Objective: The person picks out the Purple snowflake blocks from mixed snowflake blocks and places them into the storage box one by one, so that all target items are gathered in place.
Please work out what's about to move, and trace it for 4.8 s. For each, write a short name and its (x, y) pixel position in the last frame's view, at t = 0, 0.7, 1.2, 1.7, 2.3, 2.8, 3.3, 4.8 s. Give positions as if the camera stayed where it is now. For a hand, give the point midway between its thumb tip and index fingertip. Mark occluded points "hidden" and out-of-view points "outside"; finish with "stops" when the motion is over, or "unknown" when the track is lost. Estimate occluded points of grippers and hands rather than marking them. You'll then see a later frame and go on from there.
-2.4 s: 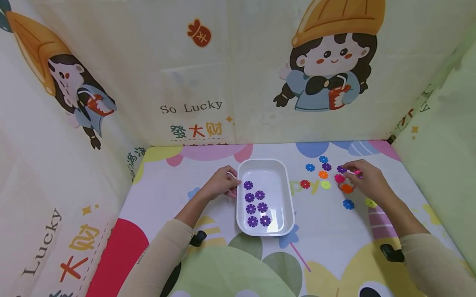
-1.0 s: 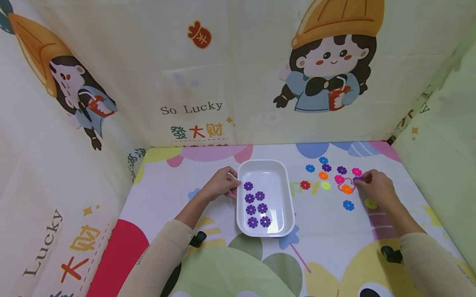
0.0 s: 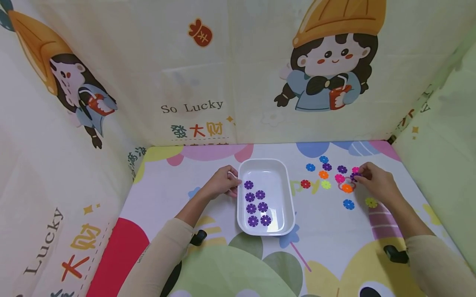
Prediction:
purple snowflake block: (354, 177) (328, 174) (305, 181) (286, 186) (275, 197) (273, 205) (275, 212) (277, 219)
right hand: (360, 177) (332, 176) (307, 181) (286, 188) (274, 200) (271, 208) (272, 213) (271, 219)

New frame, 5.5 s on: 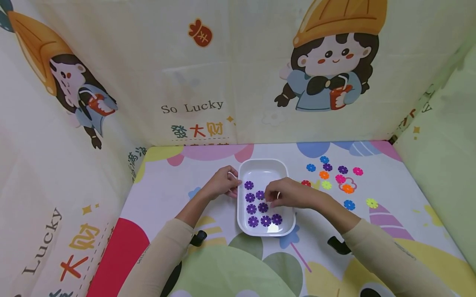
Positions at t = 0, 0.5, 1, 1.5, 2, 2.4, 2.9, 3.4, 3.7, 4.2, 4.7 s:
right hand: (269, 208) (286, 187) (320, 171) (340, 166) (346, 168) (346, 170) (344, 170) (345, 172) (345, 172) (346, 170) (339, 168)

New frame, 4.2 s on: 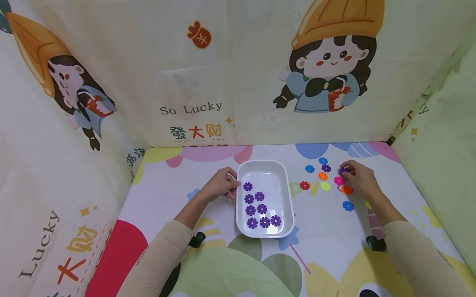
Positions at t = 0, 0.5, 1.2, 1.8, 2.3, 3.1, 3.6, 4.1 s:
purple snowflake block: (342, 172) (337, 170) (313, 173) (288, 182) (276, 192) (270, 201) (271, 204) (273, 205)
right hand: (345, 171) (338, 170) (314, 173) (288, 181) (273, 192) (266, 203) (268, 205) (269, 207)

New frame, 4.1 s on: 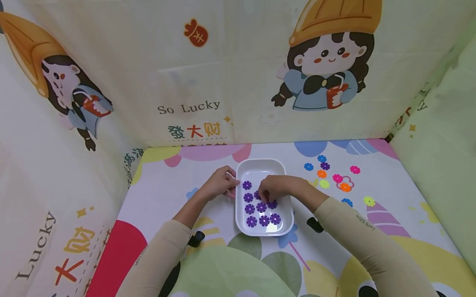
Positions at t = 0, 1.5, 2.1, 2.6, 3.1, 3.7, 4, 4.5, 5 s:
right hand: (268, 205) (274, 188) (303, 173) (323, 163) (329, 161) (327, 166) (328, 166) (330, 165) (325, 165)

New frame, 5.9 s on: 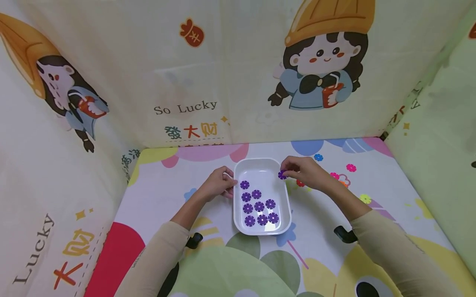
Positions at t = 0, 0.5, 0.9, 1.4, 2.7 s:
purple snowflake block: (283, 175) (269, 183) (265, 186) (267, 190) (268, 192)
right hand: (282, 175) (268, 182) (263, 187) (263, 191) (262, 186)

